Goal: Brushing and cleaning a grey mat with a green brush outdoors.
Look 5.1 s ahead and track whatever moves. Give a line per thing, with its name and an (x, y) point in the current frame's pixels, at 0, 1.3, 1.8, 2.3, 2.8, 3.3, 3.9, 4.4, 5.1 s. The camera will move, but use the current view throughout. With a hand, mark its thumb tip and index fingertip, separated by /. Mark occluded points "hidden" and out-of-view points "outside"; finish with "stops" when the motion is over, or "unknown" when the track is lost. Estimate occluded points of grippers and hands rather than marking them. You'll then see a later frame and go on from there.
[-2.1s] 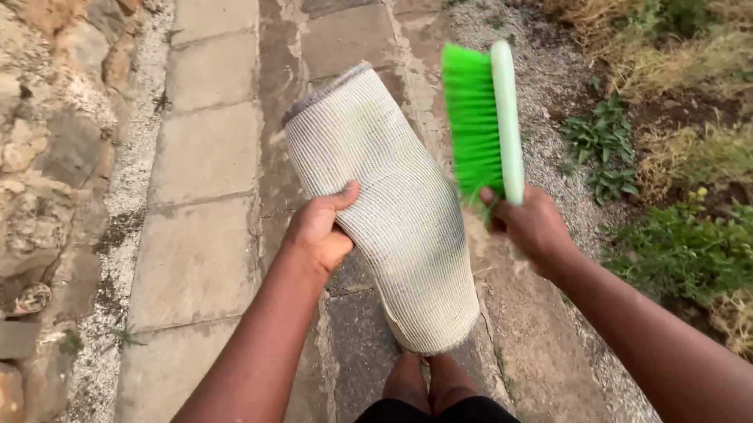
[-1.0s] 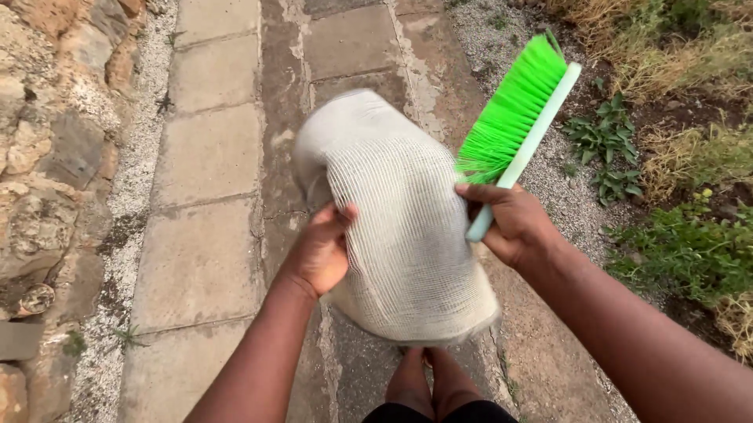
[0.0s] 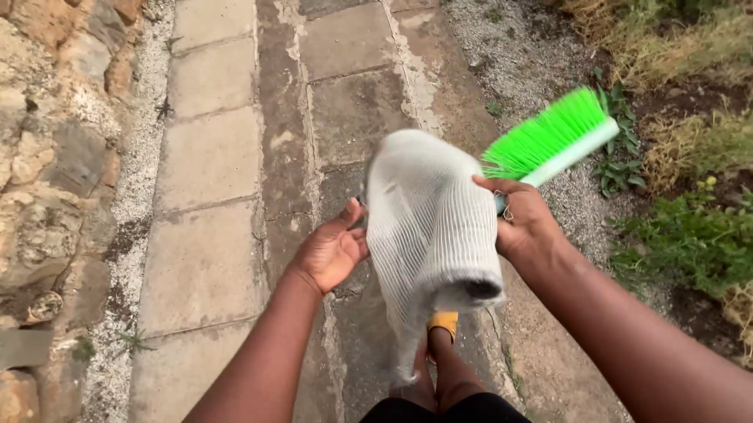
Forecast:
grey mat with white backing: (429, 235) (395, 257) (406, 249) (427, 298) (395, 271) (360, 228) (368, 137) (351, 98) outside
green hand brush: (551, 150) (475, 154) (459, 140) (388, 147) (387, 142) (439, 121) (484, 24) outside outside
left hand: (352, 206)/(377, 203) (382, 167)/(386, 177) (368, 175)/(373, 183) (370, 261)/(360, 242) (332, 306)/(335, 270) (252, 238)/(260, 222) (251, 131)/(239, 124) (232, 15)/(236, 33) outside
right hand: (477, 182)/(480, 189) (441, 217)/(451, 209) (430, 225)/(440, 199) (425, 225)/(421, 201) (425, 203)/(417, 189) (462, 174)/(469, 160) (521, 84)/(527, 74) (513, 12)/(533, 5) outside

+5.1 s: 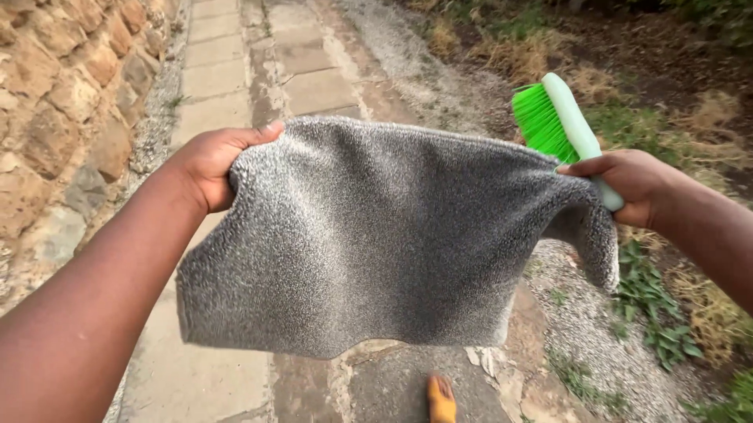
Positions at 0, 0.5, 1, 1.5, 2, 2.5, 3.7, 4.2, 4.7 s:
grey mat with white backing: (382, 235) (372, 169) (354, 128) (354, 109) (343, 73) (362, 69) (328, 32) (335, 55) (334, 27)
green hand brush: (565, 133) (508, 74) (478, 50) (440, 42) (375, 17) (382, 14) outside (347, 12) outside
left hand: (275, 123)/(292, 141) (251, 59)/(264, 73) (251, 35)/(261, 51) (285, 62)/(283, 78) (339, 54)/(336, 54) (344, 43)/(344, 49) (336, 21)/(325, 16) (331, 40)/(324, 38) (329, 9)/(319, 7)
right hand: (576, 162)/(585, 180) (529, 95)/(525, 107) (484, 70)/(493, 85) (440, 65)/(448, 79) (361, 49)/(365, 47) (365, 43)/(373, 40) (332, 26)/(338, 20) (342, 31)/(342, 32) (334, 12)/(336, 12)

